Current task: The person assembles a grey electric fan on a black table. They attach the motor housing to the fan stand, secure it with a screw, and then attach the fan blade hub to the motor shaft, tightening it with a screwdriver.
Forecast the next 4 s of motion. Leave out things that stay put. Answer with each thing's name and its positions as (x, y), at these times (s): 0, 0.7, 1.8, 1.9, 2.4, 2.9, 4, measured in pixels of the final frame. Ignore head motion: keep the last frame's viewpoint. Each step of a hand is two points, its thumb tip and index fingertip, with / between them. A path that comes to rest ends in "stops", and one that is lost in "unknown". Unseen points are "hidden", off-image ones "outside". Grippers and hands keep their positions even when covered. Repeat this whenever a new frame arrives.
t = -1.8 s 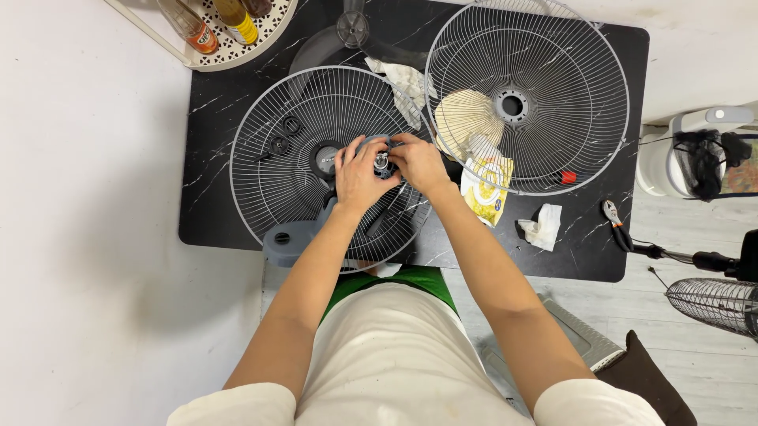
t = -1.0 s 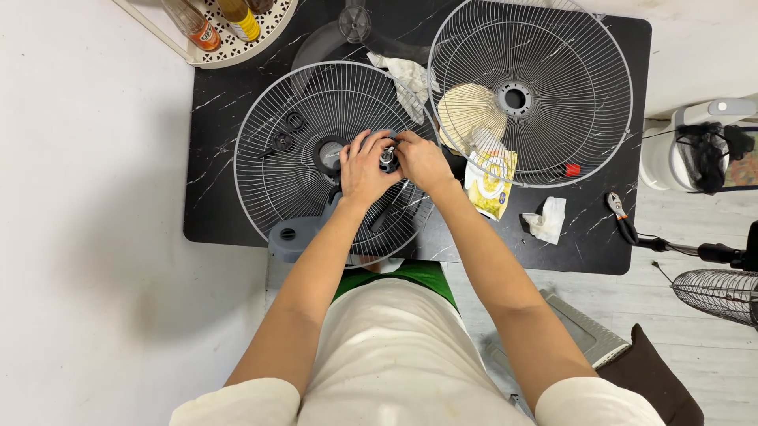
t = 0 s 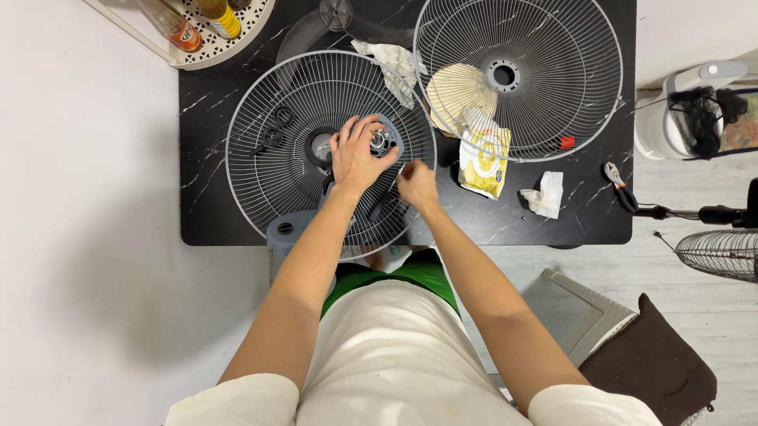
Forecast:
black-handled screwdriver: (380, 207) (385, 212) (424, 149) (423, 148) (423, 147) (423, 146) (407, 126)
right hand: (399, 174)/(407, 172) (378, 201)/(387, 212) (428, 157)/(436, 151) (427, 156)/(435, 151) (428, 155)/(436, 152) (427, 153)/(437, 152) (415, 129)/(416, 124)

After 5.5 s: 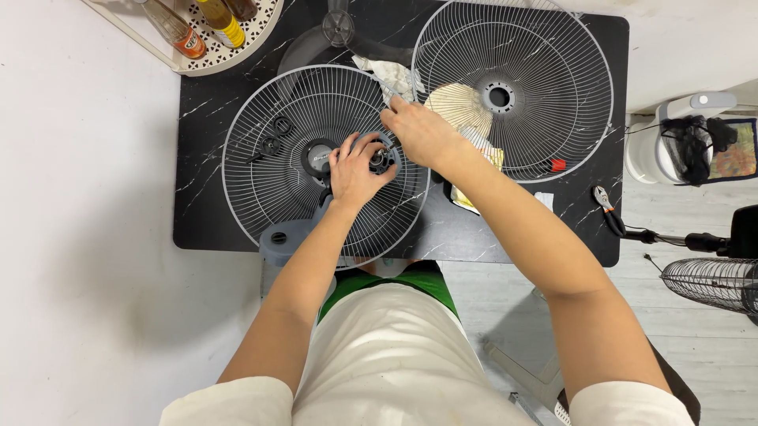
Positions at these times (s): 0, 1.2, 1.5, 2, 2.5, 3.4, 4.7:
black-handled screwdriver: (397, 130) (396, 130) (395, 134) (396, 137) (397, 148) (393, 142) (396, 138)
left hand: (393, 169)/(380, 150) (393, 169)/(381, 149) (394, 168)/(382, 146) (398, 171)/(377, 131) (400, 180)/(377, 135) (402, 183)/(377, 136) (389, 196)/(367, 135)
right hand: (400, 138)/(395, 126) (393, 136)/(398, 120) (403, 135)/(404, 126) (409, 140)/(415, 138) (412, 156)/(419, 153) (407, 163)/(403, 148) (413, 146)/(411, 144)

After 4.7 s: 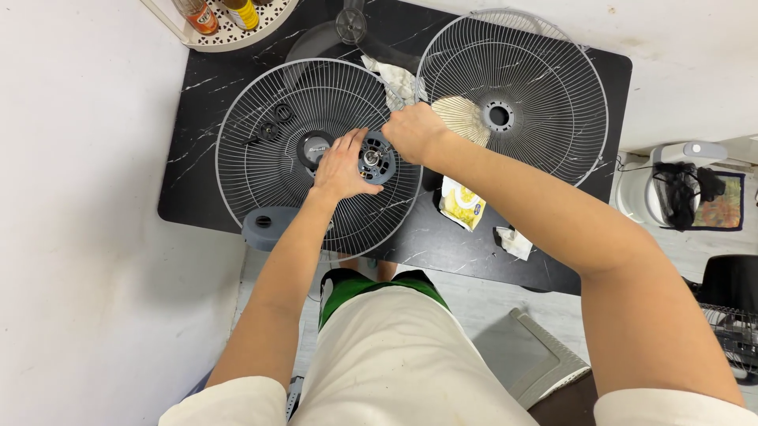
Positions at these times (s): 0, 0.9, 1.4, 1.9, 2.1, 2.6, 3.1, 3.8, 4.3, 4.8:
black-handled screwdriver: (391, 134) (382, 137) (383, 138) (389, 141) (395, 143) (391, 142) (393, 142) (397, 134) (412, 144) (443, 214)
left hand: (378, 190)/(363, 128) (374, 189)/(366, 126) (375, 189)/(366, 127) (376, 188)/(367, 126) (375, 188)/(368, 127) (375, 189)/(366, 126) (376, 188)/(367, 125) (378, 187)/(365, 122) (386, 182)/(354, 121) (438, 223)/(436, 202)
right hand: (406, 143)/(404, 141) (392, 145)/(397, 147) (395, 152)/(394, 147) (404, 153)/(404, 148) (409, 156)/(415, 154) (400, 152)/(400, 147) (407, 153)/(414, 154) (404, 145)/(405, 139) (413, 151)/(420, 143) (436, 218)/(440, 209)

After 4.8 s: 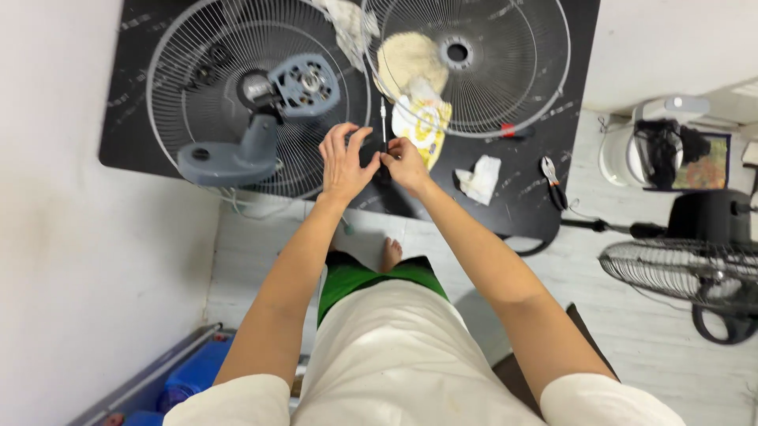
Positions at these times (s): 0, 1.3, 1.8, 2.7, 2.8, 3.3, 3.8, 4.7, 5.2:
black-handled screwdriver: (384, 148) (441, 206) (440, 203) (357, 141) (349, 136) (334, 121) (355, 105) (305, 40) (323, 19)
small screw: hidden hidden (452, 187) (372, 119) (364, 115) (343, 94) (343, 73) (279, 33) (274, 36)
left hand: (374, 154)/(365, 127) (449, 207)/(441, 204) (445, 203)/(441, 199) (369, 126)/(361, 157) (358, 121)/(350, 153) (335, 101)/(331, 133) (339, 85)/(352, 100) (276, 35)/(281, 29) (273, 37)/(277, 25)
right hand: (383, 156)/(388, 147) (460, 199)/(463, 191) (452, 189)/(453, 185) (381, 117)/(375, 115) (371, 112)/(366, 110) (349, 93)/(342, 93) (348, 67)/(337, 74) (296, 45)/(285, 30) (307, 30)/(293, 13)

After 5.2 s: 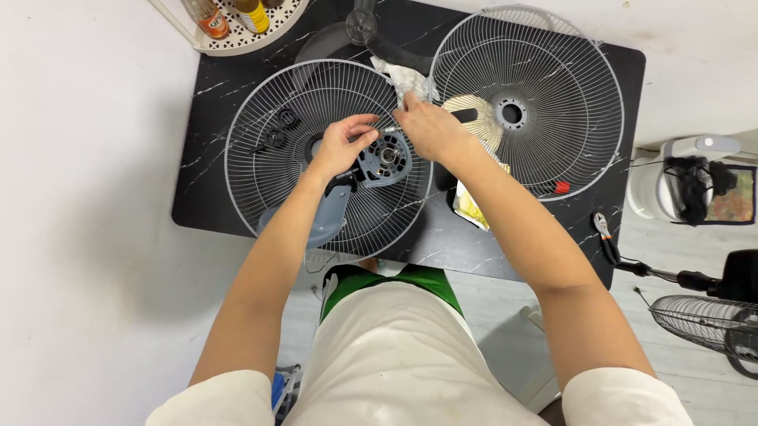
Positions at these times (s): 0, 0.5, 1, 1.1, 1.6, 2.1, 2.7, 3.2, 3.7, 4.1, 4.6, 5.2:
black-handled screwdriver: (429, 121) (421, 126) (411, 133) (411, 132) (405, 125) (407, 127) (406, 134) stops
left hand: (377, 134)/(380, 121) (387, 141)/(391, 135) (385, 151)/(387, 148) (384, 151)/(386, 147) (386, 165)/(388, 131) (393, 192)/(389, 127) stops
right hand: (412, 129)/(398, 114) (433, 119)/(425, 113) (415, 120)/(413, 118) (415, 122)/(412, 120) (406, 126)/(399, 120) (411, 130)/(405, 121) (416, 139)/(416, 136) (427, 147)/(432, 137) (407, 148)/(413, 133) (423, 152)/(424, 148) (427, 145)/(428, 138) (420, 147)/(414, 134)

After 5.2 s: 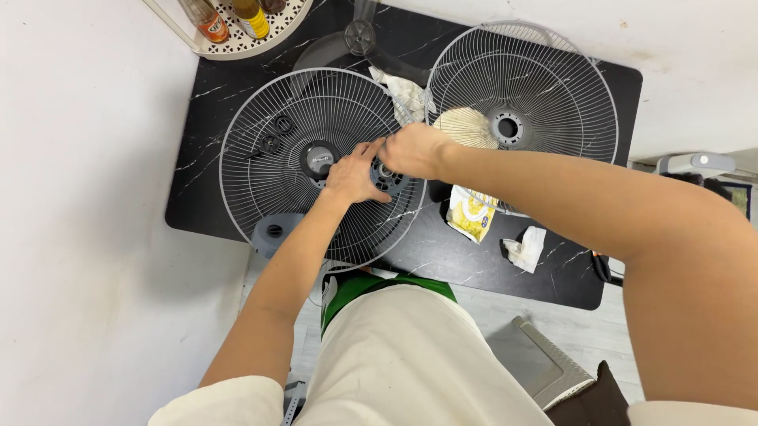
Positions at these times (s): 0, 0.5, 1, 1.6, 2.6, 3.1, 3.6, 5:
right hand: (406, 161)/(401, 148) (400, 164)/(407, 148) (407, 165)/(407, 158) (409, 171)/(412, 168) (406, 167)/(408, 152) (402, 162)/(411, 151) (416, 166)/(418, 163) (400, 159)/(412, 138)

